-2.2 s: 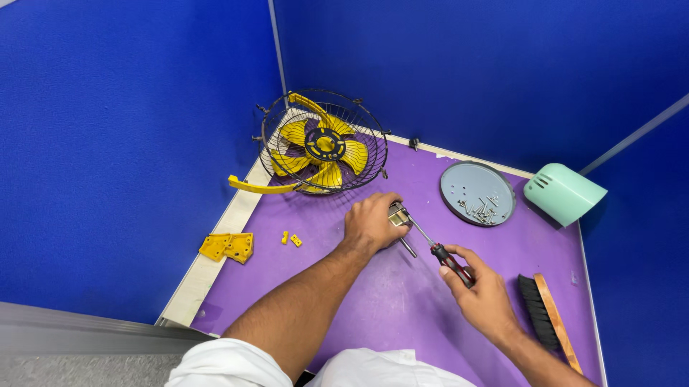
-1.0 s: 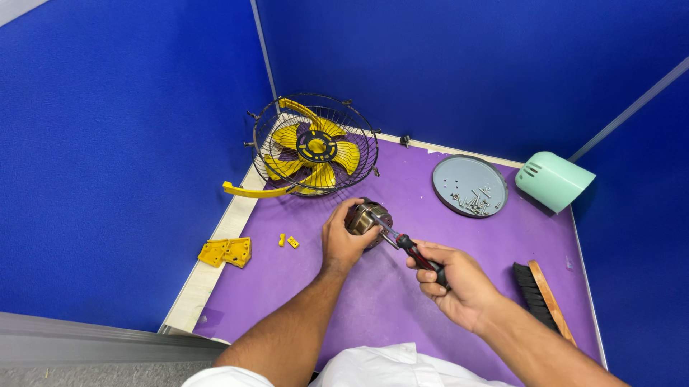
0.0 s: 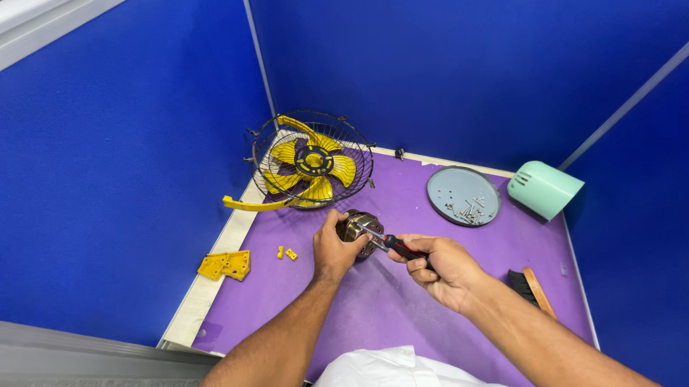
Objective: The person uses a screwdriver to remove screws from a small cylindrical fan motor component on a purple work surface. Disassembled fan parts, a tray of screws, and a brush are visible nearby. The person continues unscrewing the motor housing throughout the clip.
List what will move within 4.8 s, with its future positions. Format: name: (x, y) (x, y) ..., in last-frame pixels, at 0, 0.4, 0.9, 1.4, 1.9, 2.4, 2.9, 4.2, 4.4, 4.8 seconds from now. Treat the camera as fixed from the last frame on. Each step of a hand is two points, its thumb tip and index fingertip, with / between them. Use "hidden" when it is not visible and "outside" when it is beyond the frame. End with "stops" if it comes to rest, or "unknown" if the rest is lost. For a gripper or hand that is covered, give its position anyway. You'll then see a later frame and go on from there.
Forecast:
cylindrical metal fan motor: (362, 231) (363, 232) (363, 230) (353, 229) (381, 226) (386, 231) (392, 224) (390, 220) (391, 220) (391, 226)
screwdriver with red and black handle: (395, 244) (395, 245) (396, 255) (445, 254) (436, 256) (436, 266) (436, 274) stops
left hand: (369, 236)/(346, 220) (371, 239)/(347, 221) (369, 242)/(348, 223) (356, 223)/(328, 220) (370, 225)/(372, 218) (383, 249)/(373, 212) (399, 240)/(385, 208) (395, 236)/(388, 204) (395, 236)/(388, 203) (390, 240)/(390, 207)
right hand: (411, 240)/(397, 239) (408, 260)/(398, 240) (409, 255)/(404, 258) (450, 276)/(448, 255) (423, 269)/(434, 240) (389, 257)/(402, 225) (472, 223)/(469, 219) (470, 205)/(470, 196) (468, 206)/(469, 202) (463, 196)/(465, 195)

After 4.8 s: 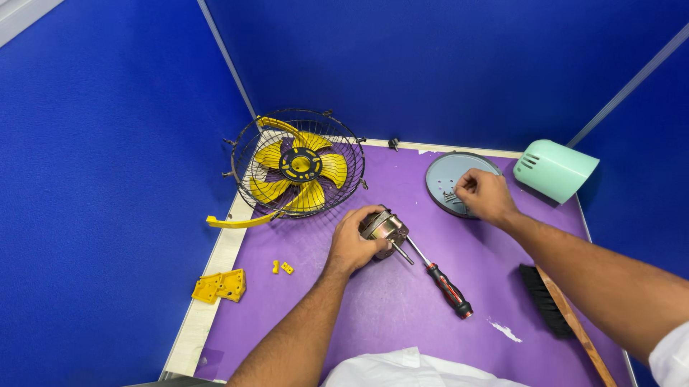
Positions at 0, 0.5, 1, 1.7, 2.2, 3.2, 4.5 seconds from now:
cylindrical metal fan motor: (383, 231) (376, 228) (380, 230) (384, 234) (382, 236) (385, 235) (394, 240)
small metal screw: (456, 192) (388, 216) (386, 217) hidden hidden hidden hidden
small metal screw: hidden hidden hidden hidden hidden (486, 183) (403, 226)
left hand: (383, 247)/(381, 211) (382, 241)/(371, 210) (385, 243)/(374, 211) (397, 231)/(377, 212) (384, 220)/(377, 211) (399, 234)/(397, 216) (406, 248)/(397, 220)
right hand: (457, 190)/(461, 188) (395, 222)/(394, 215) (391, 222)/(391, 214) (383, 214)/(385, 212) (413, 217)/(404, 213) (487, 188)/(486, 185) (407, 227)/(402, 223)

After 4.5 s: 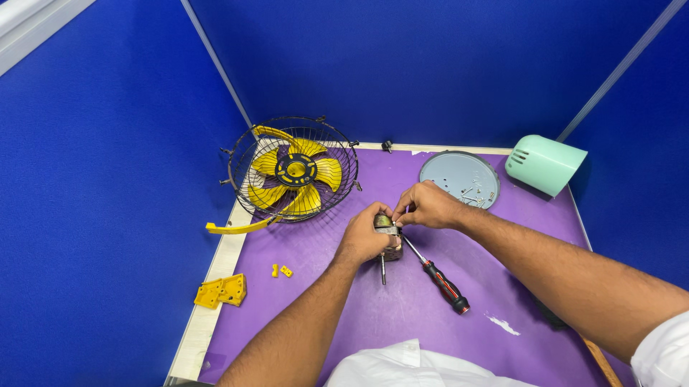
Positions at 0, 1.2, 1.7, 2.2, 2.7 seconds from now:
small metal screw: (395, 223) (409, 220) (409, 221) hidden hidden
left hand: (399, 243)/(390, 217) (398, 240)/(393, 222) (399, 238)/(392, 217) (397, 240)/(396, 223) (397, 258)/(398, 222)
right hand: (399, 223)/(394, 219) (403, 225)/(400, 223) (402, 225)/(399, 221) (422, 236)/(419, 229) (434, 290)/(450, 264)

